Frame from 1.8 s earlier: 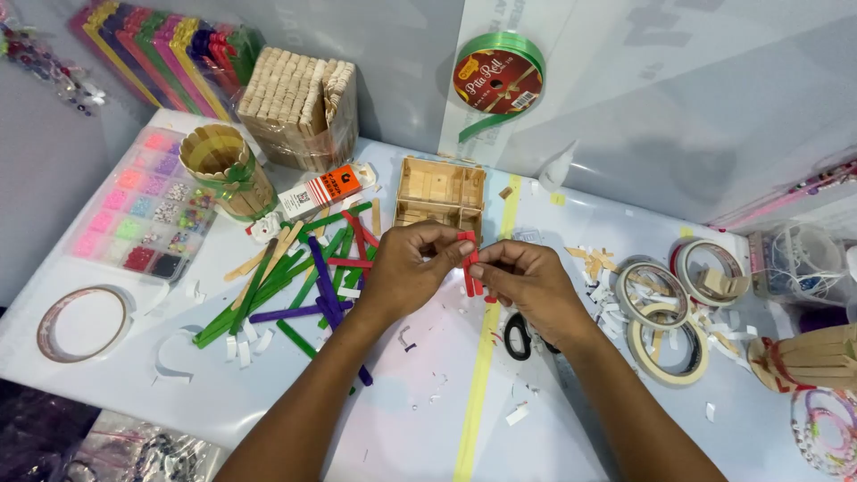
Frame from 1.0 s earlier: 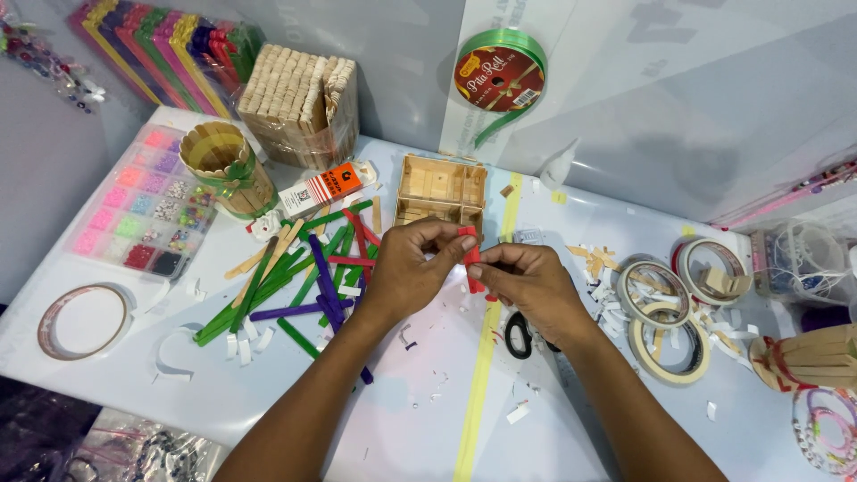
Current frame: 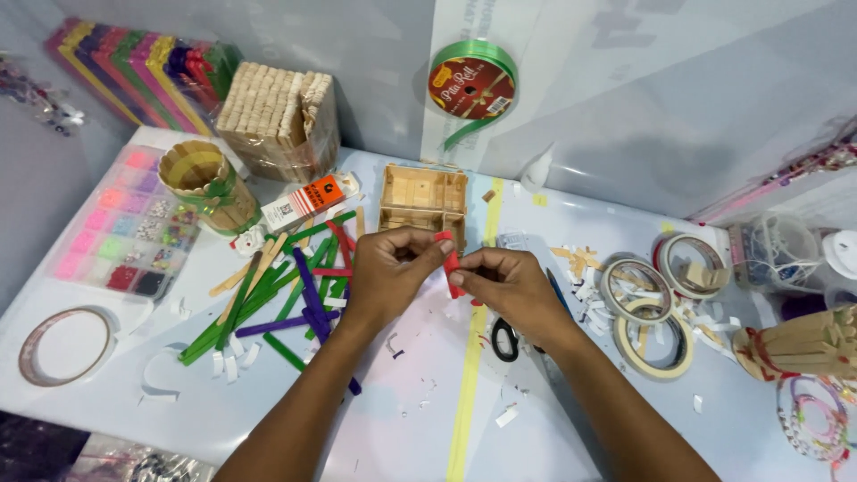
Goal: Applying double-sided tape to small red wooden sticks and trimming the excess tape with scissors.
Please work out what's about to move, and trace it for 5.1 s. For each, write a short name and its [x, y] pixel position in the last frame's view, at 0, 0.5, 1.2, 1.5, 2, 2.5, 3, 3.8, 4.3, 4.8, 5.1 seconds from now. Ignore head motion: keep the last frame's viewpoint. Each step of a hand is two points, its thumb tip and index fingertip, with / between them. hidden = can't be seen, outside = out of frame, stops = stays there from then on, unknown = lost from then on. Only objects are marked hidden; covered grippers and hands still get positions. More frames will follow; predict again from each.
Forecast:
small red wooden stick: [449, 265] [420, 245] [418, 248] [421, 251] [437, 266] [461, 303] [459, 335] stops
small red wooden stick: [454, 264] [427, 242] [422, 244] [428, 248] [444, 264] [467, 300] [467, 334] stops
cream tape roll: [653, 340] [640, 339] hidden hidden hidden [581, 308] [492, 280] [501, 291] [541, 283] [528, 295] [551, 288]
white tape roll: [636, 289] [636, 289] [629, 289] [610, 242] [573, 256] [586, 259] stops
left hand: [452, 244]/[446, 241] [417, 220]/[418, 225] [417, 224]/[417, 224] [419, 226]/[418, 226] [440, 243]/[438, 243] [459, 283]/[457, 280] [460, 312]/[448, 304] [467, 288]/[476, 266] [480, 294]/[486, 278] [443, 329]/[432, 312] [413, 306]/[418, 301]
right hand: [451, 276]/[447, 273] [621, 331]/[644, 304] [640, 327]/[650, 316] [617, 285]/[627, 266] [599, 297]/[608, 266] [604, 277]/[572, 265] [502, 290]/[504, 248] [534, 285]/[542, 254] [490, 311]/[493, 299] [477, 345]/[501, 334] [514, 324]/[527, 312]

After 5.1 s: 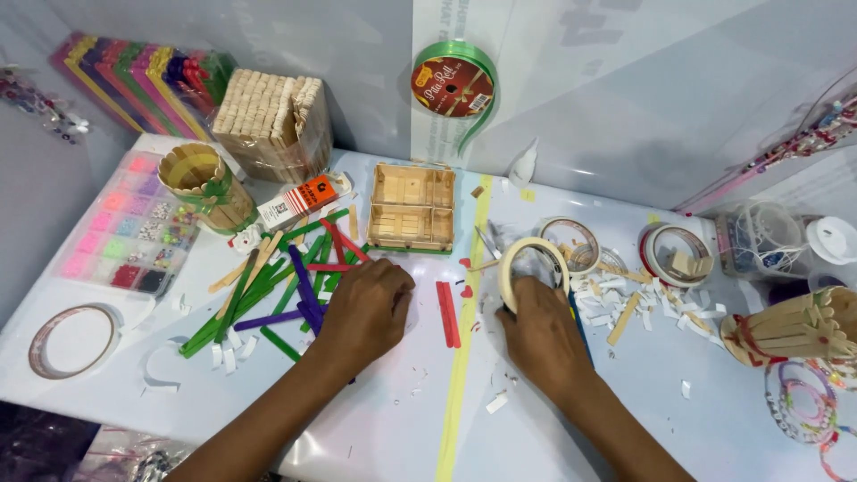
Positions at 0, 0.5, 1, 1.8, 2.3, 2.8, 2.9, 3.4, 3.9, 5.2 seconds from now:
small red wooden stick: [445, 315] [445, 315] [445, 315] [445, 335] [455, 346] [459, 347] [457, 330] [464, 322] [473, 338] [454, 313]
small red wooden stick: [451, 315] [451, 315] [451, 315] [451, 317] [450, 319] [480, 297] [487, 289] [497, 280] [508, 271] [480, 309]
left hand: [403, 297]/[408, 292] [439, 306]/[436, 315] [402, 300]/[397, 310] [399, 293]/[401, 290] [422, 335]/[431, 335] [426, 336]/[427, 336] [422, 325]/[428, 325] [427, 342]/[432, 339] [431, 360]/[438, 356] [424, 330]/[423, 329]
right hand: [503, 313]/[514, 302] [477, 315]/[499, 310] [495, 307]/[508, 286] [458, 343]/[461, 346] [470, 333]/[463, 332] [488, 302]/[475, 303] [493, 296]/[482, 295] [514, 290]/[505, 290] [528, 282]/[522, 278] [510, 323]/[510, 325]

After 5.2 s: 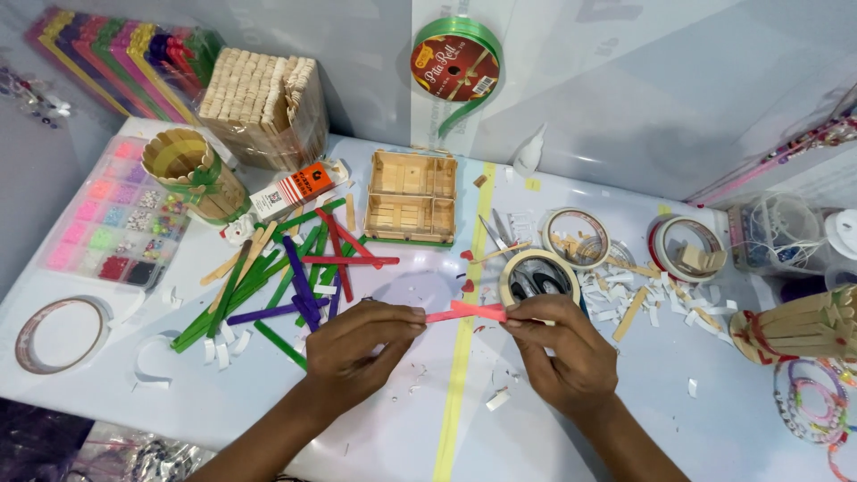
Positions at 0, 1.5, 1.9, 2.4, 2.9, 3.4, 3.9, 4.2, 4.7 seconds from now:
small red wooden stick: [453, 315] [446, 335] [447, 344] [449, 329] [426, 318] [436, 321] stops
small red wooden stick: [481, 311] [450, 331] [450, 338] [452, 323] [429, 313] [437, 314] stops
left hand: [421, 331]/[420, 331] [429, 327]/[420, 302] [411, 333]/[420, 321] [408, 331]/[404, 341] [401, 318]/[405, 307] [420, 339]/[416, 308] [427, 346]/[416, 310] [437, 359]/[417, 310] [441, 365]/[426, 315]
right hand: [513, 324]/[512, 327] [465, 343]/[459, 338] [464, 349]/[459, 348] [465, 336]/[467, 335] [453, 322]/[449, 316] [454, 318]/[453, 312] [455, 327]/[450, 313] [464, 322]/[449, 309] [475, 316]/[451, 307]

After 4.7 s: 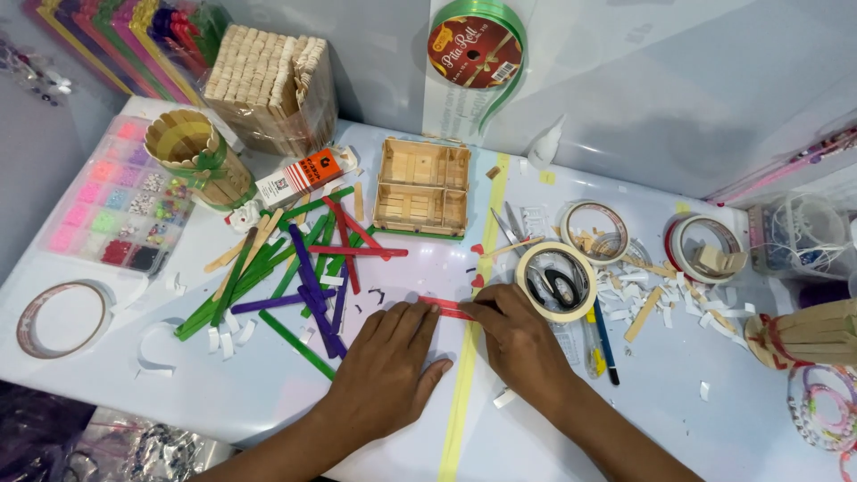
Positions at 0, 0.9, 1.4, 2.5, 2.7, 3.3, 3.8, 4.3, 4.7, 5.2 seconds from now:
small red wooden stick: [450, 313] [459, 322] [463, 329] [454, 332] [452, 332] [451, 331] [439, 329] [439, 330] [436, 328] [432, 327]
small red wooden stick: [447, 304] [460, 316] [464, 321] [455, 325] [453, 325] [446, 322] [441, 322] [441, 323] [437, 321] [434, 320]
left hand: [450, 361]/[436, 309] [448, 371]/[436, 314] [449, 380]/[439, 323] [446, 380]/[437, 323] [446, 381]/[437, 323] [446, 389]/[440, 334] [444, 389]/[439, 332] [443, 389]/[437, 334] [430, 375]/[428, 329] [405, 348]/[406, 328]
right hand: [485, 312]/[462, 302] [494, 318]/[482, 301] [499, 320]/[480, 306] [520, 358]/[489, 328] [521, 375]/[522, 386] [478, 338]/[466, 321] [460, 327]/[451, 313] [460, 324]/[447, 315] [456, 329]/[450, 313] [454, 334]/[449, 318]

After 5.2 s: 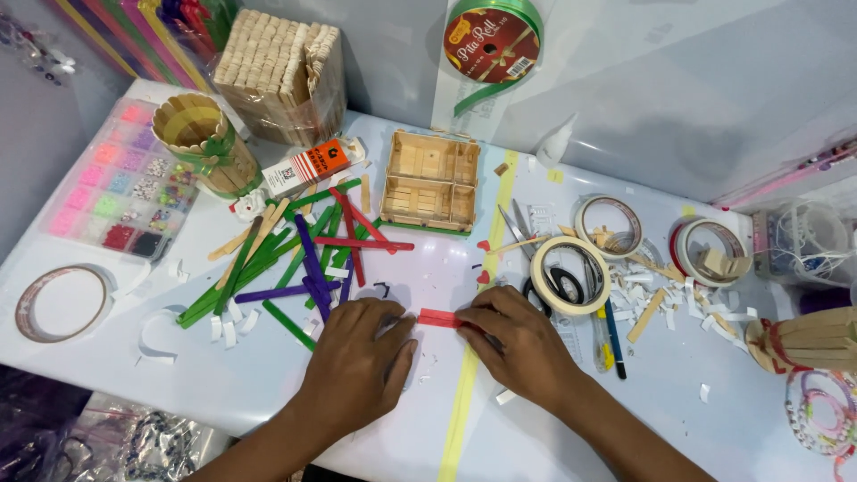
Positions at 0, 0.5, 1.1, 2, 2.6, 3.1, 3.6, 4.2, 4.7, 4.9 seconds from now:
small red wooden stick: [443, 321] [443, 321] [445, 320] [464, 332] stops
small red wooden stick: [445, 315] [445, 314] [447, 314] [468, 327] stops
cream tape roll: [570, 276] [570, 276] [570, 276] [572, 273] [524, 310] [520, 307] [484, 300] [503, 328] [531, 284] [535, 283]
left hand: [411, 342]/[412, 322] [416, 343]/[416, 318] [421, 344]/[424, 306] [422, 313]/[417, 271] [471, 298]/[493, 281] [478, 310]/[479, 264] [438, 283]/[448, 260] [446, 301]/[479, 295] [477, 300]/[482, 271] [476, 301]/[485, 280]
right hand: [460, 330]/[455, 314] [458, 331]/[453, 315] [459, 330]/[453, 314] [566, 318]/[568, 297] [532, 331]/[531, 297] [519, 323]/[523, 300] [521, 328]/[524, 301] [500, 357]/[505, 315] [503, 334]/[512, 315] [501, 324]/[506, 311]

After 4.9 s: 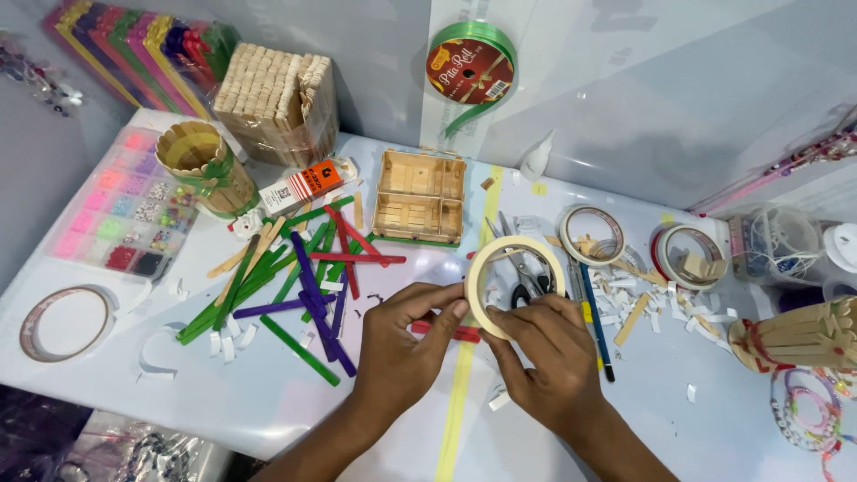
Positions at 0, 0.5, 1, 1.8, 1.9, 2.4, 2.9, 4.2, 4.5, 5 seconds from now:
cream tape roll: [516, 287] [516, 290] [517, 292] [524, 297] [528, 300] [524, 296] [519, 290] [500, 335] stops
left hand: [462, 306]/[471, 286] [465, 312]/[467, 292] [464, 310]/[468, 305] [464, 317]/[461, 321] [473, 322]/[470, 323] [467, 296]/[454, 308] [449, 280]/[437, 297] [416, 323]/[409, 330] stops
right hand: [487, 327]/[491, 314] [486, 328]/[491, 316] [484, 326]/[490, 318] [489, 330]/[495, 304] [493, 331]/[499, 306] [492, 322]/[500, 291] [526, 305]/[501, 274] [533, 349]/[493, 341] [528, 352]/[488, 341] [519, 352]/[497, 342]

